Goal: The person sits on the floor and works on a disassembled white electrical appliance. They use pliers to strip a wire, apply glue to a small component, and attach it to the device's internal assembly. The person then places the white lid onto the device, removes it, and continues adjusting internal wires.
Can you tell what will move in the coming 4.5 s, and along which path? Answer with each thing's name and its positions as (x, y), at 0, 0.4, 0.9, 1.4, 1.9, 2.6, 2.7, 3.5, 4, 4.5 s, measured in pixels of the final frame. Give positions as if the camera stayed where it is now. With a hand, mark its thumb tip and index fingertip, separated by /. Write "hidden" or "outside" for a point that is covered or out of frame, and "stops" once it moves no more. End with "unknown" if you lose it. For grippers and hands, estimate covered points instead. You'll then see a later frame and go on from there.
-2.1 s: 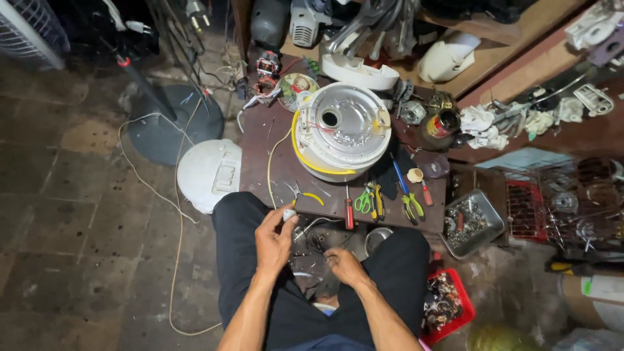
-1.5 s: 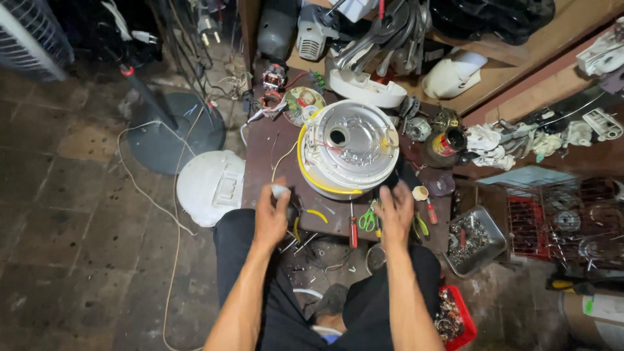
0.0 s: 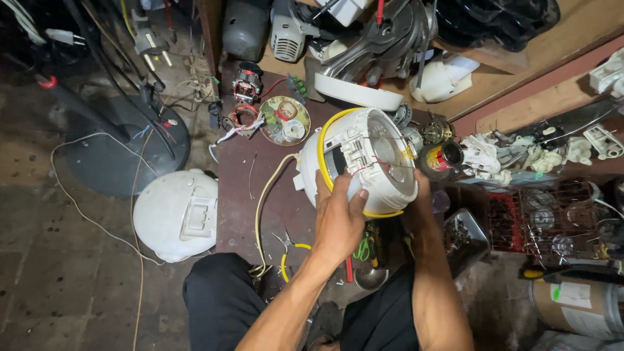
white rice cooker with yellow handle: (359, 162) (357, 161) (350, 171) (338, 176) stops
small white plastic piece: (353, 188) (350, 187) (308, 206) (282, 213) (275, 224) (381, 239) (398, 214) (310, 301) (311, 292) (330, 305)
left hand: (365, 192)/(360, 182) (361, 193)/(357, 183) (322, 208)/(320, 206) (292, 215)/(294, 211) (285, 231)/(283, 220) (345, 289)/(339, 267) (332, 282)/(327, 265) (324, 304)/(323, 292) (322, 300)/(322, 281) (343, 313)/(344, 296)
right hand: (417, 170)/(400, 171) (416, 169)/(402, 173) (402, 175)/(394, 178) (391, 181)/(393, 166) (372, 263)/(368, 260) (378, 248)/(383, 242) (394, 221)/(401, 218) (344, 281)/(339, 272) (336, 261)/(332, 256) (342, 300)/(342, 292)

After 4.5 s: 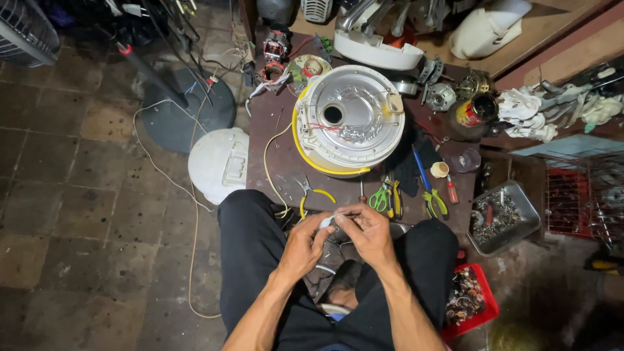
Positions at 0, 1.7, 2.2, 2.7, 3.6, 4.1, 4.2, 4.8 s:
white rice cooker with yellow handle: (348, 120) (348, 120) (348, 120) (348, 120) (347, 134) stops
small white plastic piece: (327, 222) hidden hidden (297, 45) stops
left hand: (335, 227)/(338, 214) (298, 44)/(295, 37) (289, 45)/(294, 40) (281, 60)/(282, 20) (296, 146)/(297, 138) (327, 196)/(323, 192) stops

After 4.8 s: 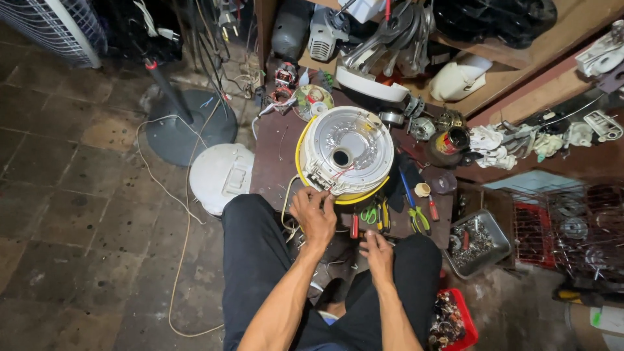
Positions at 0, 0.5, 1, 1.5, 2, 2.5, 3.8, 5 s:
left hand: (331, 198)/(327, 198) (330, 193)/(330, 194) (329, 195)/(331, 192) (328, 194)/(331, 191) (330, 191)/(328, 187) (331, 191)/(326, 188) (329, 192)/(323, 189) (330, 188)/(319, 167)
right hand: (370, 233)/(367, 232) (366, 232)/(363, 232) (362, 224)/(364, 217) (335, 183)/(339, 183) (343, 180)/(345, 178) (339, 185)/(343, 183) (333, 188)/(340, 182) (337, 188)/(341, 188)

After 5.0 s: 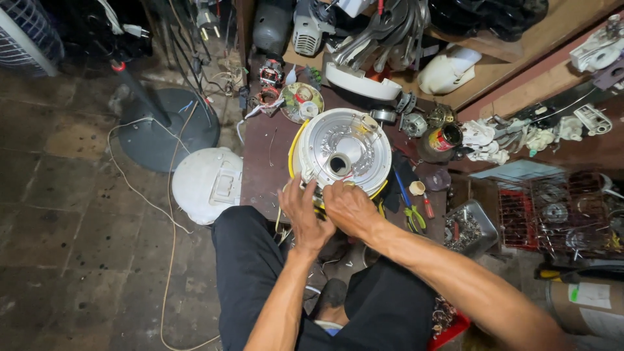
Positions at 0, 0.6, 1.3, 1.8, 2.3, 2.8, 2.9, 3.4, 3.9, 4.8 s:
left hand: (328, 202)/(316, 181) (328, 199)/(330, 176) (335, 209)/(319, 205) (327, 206)/(316, 208) (324, 204)/(314, 211) (323, 206)/(314, 203) (327, 208)/(315, 200) (326, 207)/(315, 202) (324, 208)/(315, 203) (322, 208)/(324, 208)
right hand: (335, 200)/(338, 199) (336, 193)/(331, 179) (342, 194)/(347, 197) (338, 196)/(339, 196) (334, 197)/(335, 197) (335, 197)/(336, 197) (333, 199)/(334, 198) stops

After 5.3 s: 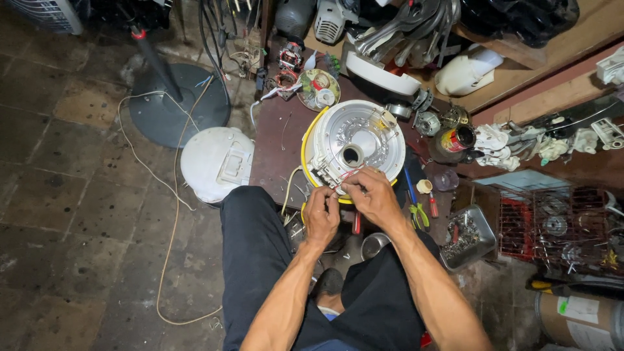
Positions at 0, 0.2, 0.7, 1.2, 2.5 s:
left hand: (333, 194)/(333, 194) (332, 194)/(333, 194) (333, 192)/(333, 191) (335, 191)/(336, 192) (325, 133)/(313, 128)
right hand: (345, 186)/(344, 188) (343, 185)/(343, 186) (346, 183)/(348, 183) (345, 182)/(345, 183) (402, 158)/(409, 150)

